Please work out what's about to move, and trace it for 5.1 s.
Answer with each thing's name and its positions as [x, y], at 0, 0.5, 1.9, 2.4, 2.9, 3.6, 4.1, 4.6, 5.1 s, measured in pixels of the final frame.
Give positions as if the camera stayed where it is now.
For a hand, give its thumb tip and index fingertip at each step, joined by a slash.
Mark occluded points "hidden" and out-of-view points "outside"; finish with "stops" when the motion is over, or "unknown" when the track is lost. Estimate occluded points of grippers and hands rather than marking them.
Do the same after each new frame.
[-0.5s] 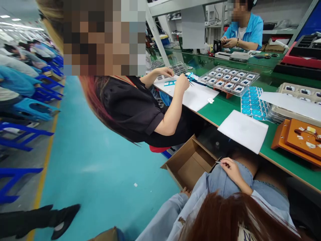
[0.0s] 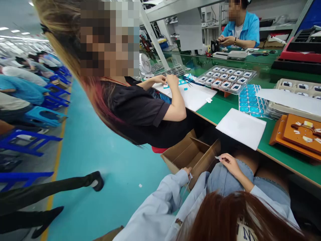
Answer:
open brown cardboard box: [191, 158] [190, 157] [191, 161] [191, 161] [183, 164] [189, 169] stops
metal tweezers: [219, 158] hidden hidden hidden [203, 160] hidden hidden hidden hidden
left hand: [197, 172]/[196, 169] [197, 179]/[195, 174] [194, 183]/[194, 178] unknown
right hand: [220, 159]/[219, 160] [201, 170]/[191, 162] [205, 165]/[197, 156] [207, 172]/[195, 163] [202, 160]/[202, 158] [201, 157]/[202, 159] [201, 160]/[203, 160] [203, 160]/[204, 157] [201, 160]/[202, 160]

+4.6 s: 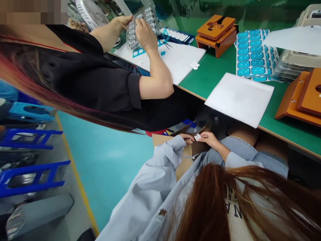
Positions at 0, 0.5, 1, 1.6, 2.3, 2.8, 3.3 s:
small black component with white backing: [197, 137] [195, 140] [192, 144] [192, 144] [190, 146] stops
left hand: [193, 142]/[193, 141] [193, 141]/[194, 140] [193, 140]/[194, 140] [192, 141]/[195, 141] [190, 146]/[193, 142] [192, 151]/[191, 144] [193, 148]/[189, 146]
right hand: [196, 141]/[199, 137] [195, 141]/[196, 140] [192, 146]/[192, 137] [192, 145]/[193, 139] [195, 141]/[192, 137] [194, 146]/[191, 144] [194, 146]/[191, 145]

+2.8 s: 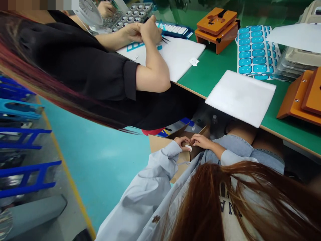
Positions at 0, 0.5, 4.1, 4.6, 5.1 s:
open brown cardboard box: [181, 154] [181, 154] [197, 135] [205, 132] [206, 131]
right hand: [193, 145]/[190, 143] [193, 145]/[190, 144] [205, 139]/[205, 137] stops

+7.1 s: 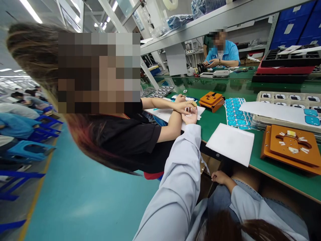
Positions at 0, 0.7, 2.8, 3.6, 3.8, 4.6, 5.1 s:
small black square component: [189, 110] [200, 174] [202, 178] [201, 180] [201, 179] [190, 175] [175, 176]
open brown cardboard box: [208, 175] [197, 176] stops
left hand: [181, 108]/[187, 104] [196, 163]/[203, 162] [200, 185]/[205, 189] [201, 186]/[205, 190] [201, 185]/[205, 189] [185, 176]/[189, 185] [171, 179]/[175, 186]
right hand: [209, 179]/[210, 178] [205, 175]/[205, 169] [207, 184]/[202, 184] [206, 185]/[201, 187] [206, 183]/[201, 186] [212, 163]/[209, 165] [194, 180]/[196, 179]

